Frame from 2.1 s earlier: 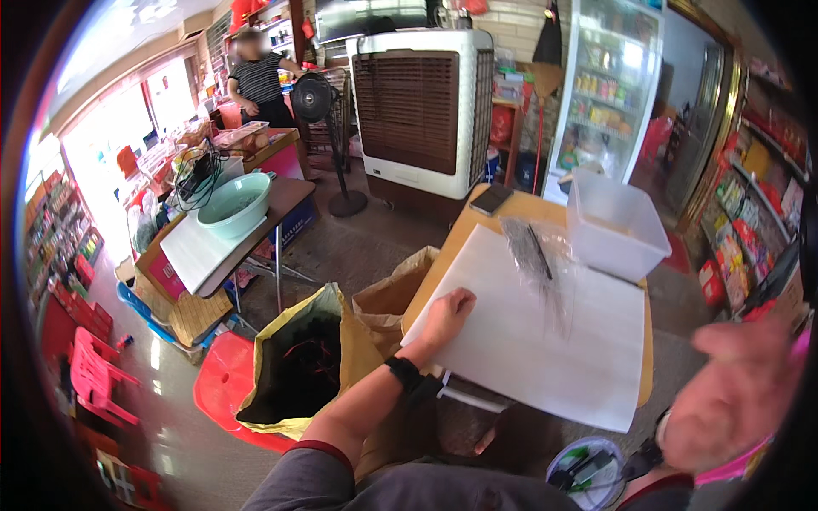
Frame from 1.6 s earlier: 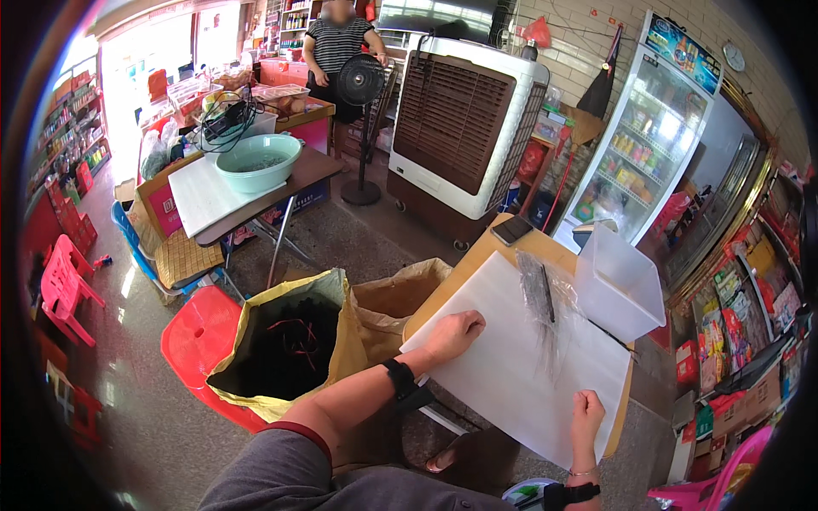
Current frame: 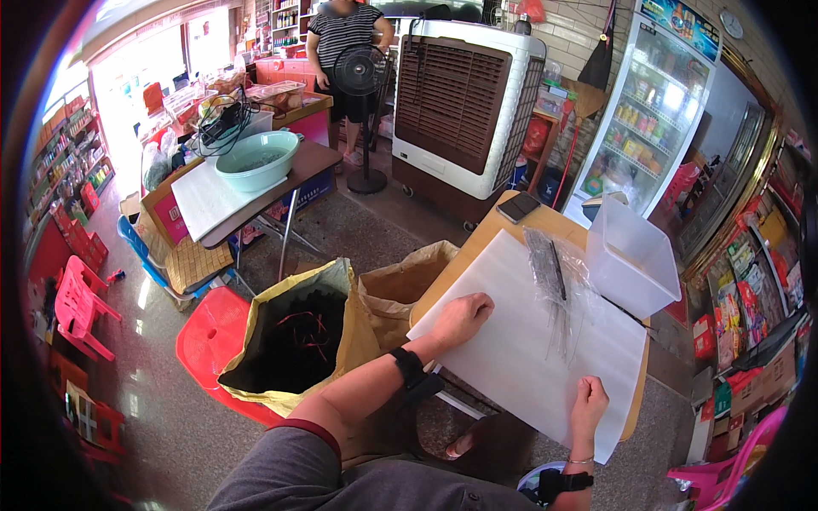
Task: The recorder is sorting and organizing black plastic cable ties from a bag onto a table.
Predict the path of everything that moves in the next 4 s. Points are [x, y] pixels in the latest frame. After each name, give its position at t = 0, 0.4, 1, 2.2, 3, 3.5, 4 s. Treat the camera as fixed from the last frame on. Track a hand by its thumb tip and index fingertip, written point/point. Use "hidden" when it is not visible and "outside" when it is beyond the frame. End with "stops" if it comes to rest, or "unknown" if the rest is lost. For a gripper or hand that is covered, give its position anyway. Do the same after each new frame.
left hand: [488, 309]/[488, 308] [490, 308]/[489, 308] [489, 309]/[488, 308] [494, 307]/[494, 304] [491, 328]/[493, 323] stops

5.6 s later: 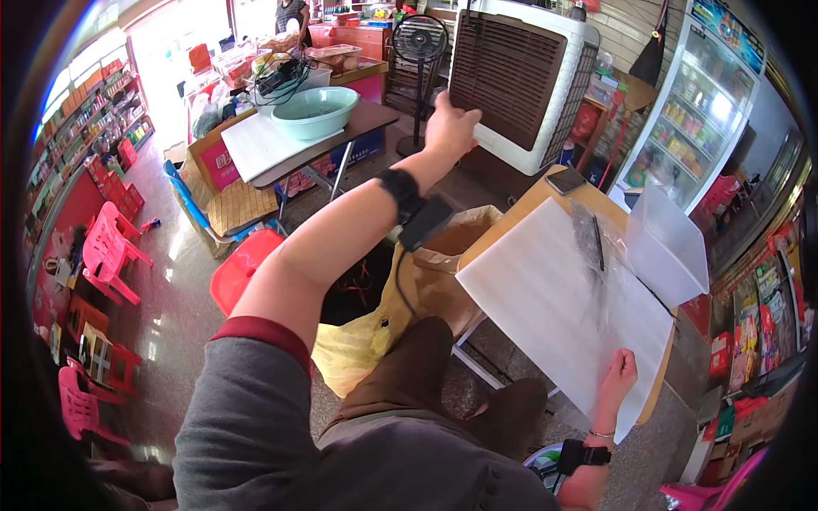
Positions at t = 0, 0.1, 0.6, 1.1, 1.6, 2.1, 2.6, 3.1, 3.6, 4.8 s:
yellow woven sack: [362, 313] [362, 313] [362, 313] [356, 284] [370, 287] [355, 278] [355, 278] [355, 278] [344, 285] [349, 296]
left hand: [479, 116]/[450, 98] [475, 125]/[455, 113] [421, 164]/[423, 167] [370, 318]/[378, 319] [355, 254]/[354, 252] [497, 287]/[504, 258] [496, 297]/[503, 266] [366, 257]/[367, 253] [373, 340]/[372, 336] [333, 261]/[330, 259]
right hand: [619, 351]/[613, 356] [618, 351]/[613, 355] [619, 350]/[616, 355] [617, 356]/[616, 355] [605, 340]/[614, 329] [614, 358]/[633, 339] [618, 364]/[636, 342] [553, 304]/[550, 288] [390, 318]/[387, 318] [342, 243]/[353, 242]

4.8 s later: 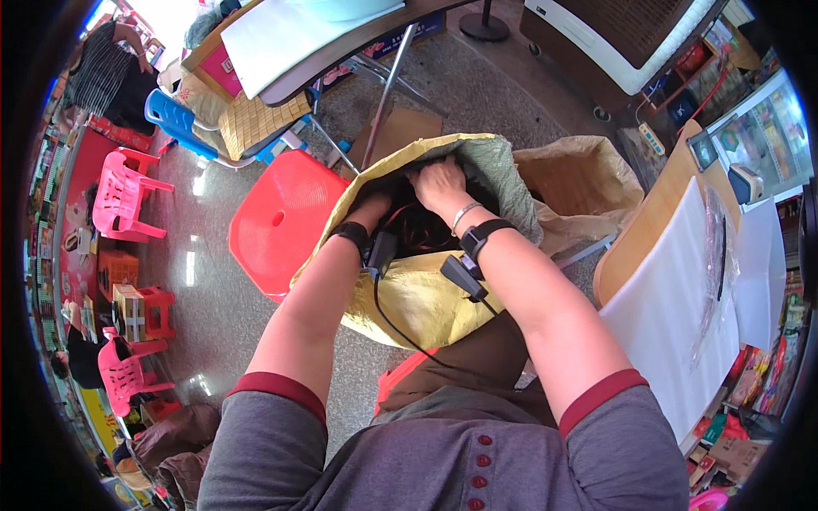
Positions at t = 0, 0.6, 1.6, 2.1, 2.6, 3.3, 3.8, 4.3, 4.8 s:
brown paper sack: [578, 189] [578, 189] [578, 189] [554, 190] [558, 178] [606, 51] [659, 59] [499, 327] [439, 448]
yellow woven sack: [415, 236] [441, 231] [429, 262] [429, 262] [429, 262] [429, 262] [429, 262] [429, 262] hidden
left hand: [394, 184]/[389, 179] [406, 197]/[400, 189] [503, 118]/[488, 115] [519, 175]/[509, 165] [533, 103]/[525, 103] outside unknown
right hand: [411, 172]/[425, 167] [402, 192]/[413, 180] [441, 218]/[453, 210] [630, 316]/[623, 302] [661, 300]/[653, 287] [633, 108]/[670, 58] unknown

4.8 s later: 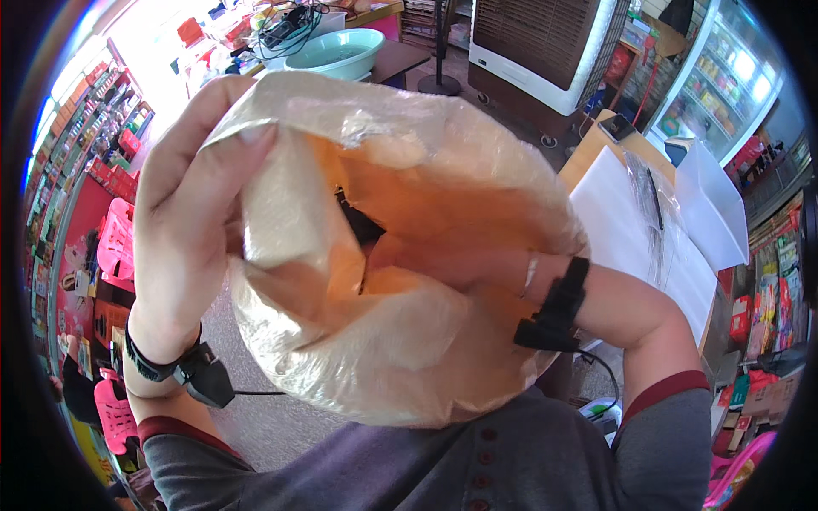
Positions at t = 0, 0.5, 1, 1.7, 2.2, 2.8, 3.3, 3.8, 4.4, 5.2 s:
brown paper sack: [396, 249] [385, 262] [446, 264] [450, 224] [449, 219] [460, 186] [391, 179] [408, 191] [458, 216] [458, 216]
yellow woven sack: hidden hidden hidden [319, 255] [320, 249] [361, 293] [402, 332] stops
bundle of black cable ties: [360, 224] [355, 250] hidden hidden hidden hidden hidden [449, 131] [582, 131] [724, 177]
left hand: [251, 141]/[276, 108] [177, 255]/[263, 175] [326, 280]/[318, 272] [347, 275]/[342, 272] [338, 273]/[339, 272] [303, 247]/[303, 251] [229, 97]/[255, 74] [332, 18]/outside [620, 133]/[613, 35] [743, 193]/[745, 141]
right hand: [400, 264]/[388, 255] [368, 254]/[369, 239] [316, 254]/[306, 211] [267, 223]/[254, 187] [262, 187]/[254, 153] [296, 151]/[297, 116] [337, 150]/[346, 117] [421, 133]/[437, 114] [597, 82]/[597, 73] [778, 162]/[777, 156]

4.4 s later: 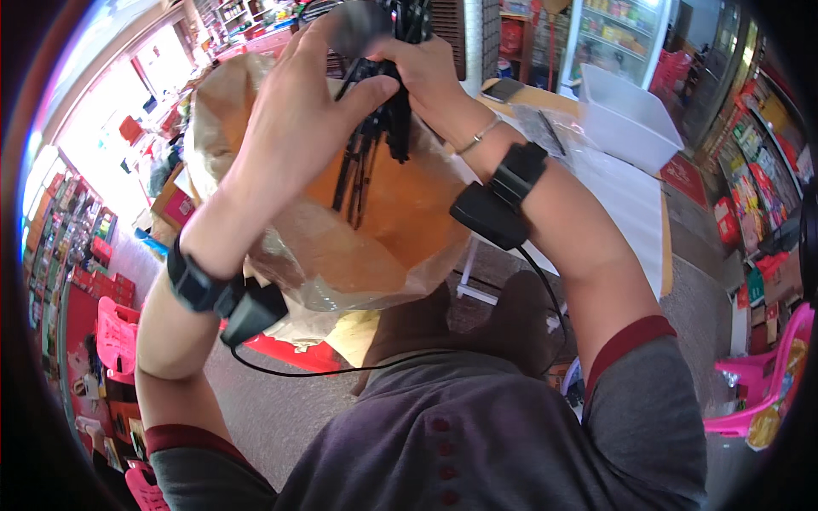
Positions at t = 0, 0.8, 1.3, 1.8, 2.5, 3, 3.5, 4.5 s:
bundle of black cable ties: [383, 96] [570, 63] [567, 128] [548, 195] [515, 198] [513, 196] [519, 185] [517, 176]
left hand: [363, 78]/[340, 21] [598, 65]/[584, 22] [571, 155]/[561, 137] [558, 182]/[521, 164] [523, 154]/[498, 148] [527, 167]/[491, 146] [520, 172]/[504, 181] [501, 152]/[474, 155]
right hand: [373, 54]/[377, 48] [609, 8]/[611, 6] [557, 105]/[562, 104] [541, 164]/[537, 167] [525, 152]/[519, 156] [578, 189]/[570, 186] [524, 205]/[536, 203] [532, 279]/[534, 276]

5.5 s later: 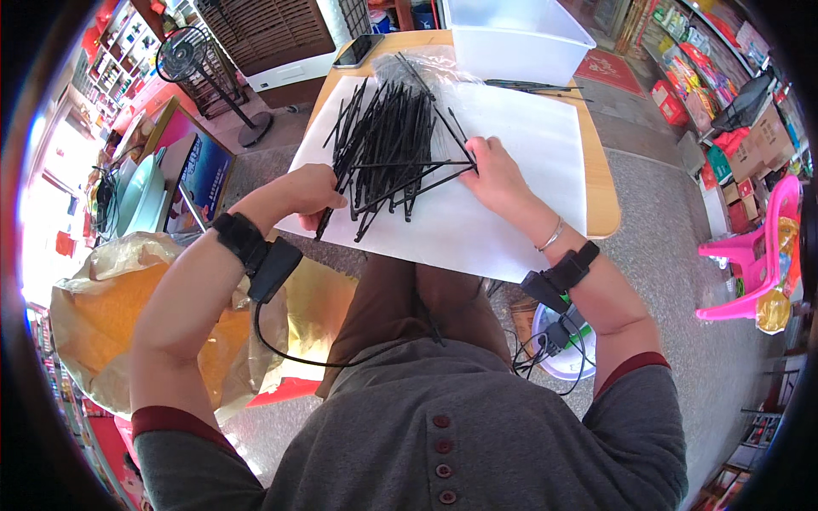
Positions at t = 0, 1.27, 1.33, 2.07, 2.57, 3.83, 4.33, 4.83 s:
brown paper sack: [141, 326] [141, 326] [141, 326] [141, 326] [141, 326] [150, 280] [240, 221] [294, 193]
white foam sheet: [441, 179] [445, 176] [443, 176] [450, 168] stops
left hand: [342, 206]/[323, 213] [319, 136]/[299, 133] [304, 145]/[289, 148] [331, 141]/[310, 132] [278, 72]/[307, 6] [49, 292]/[63, 270] unknown
right hand: [467, 170]/[468, 150] [510, 148]/[529, 128] [560, 159]/[578, 149] [580, 143]/[587, 139] [359, 167]/[357, 155] [145, 101]/[154, 104] unknown

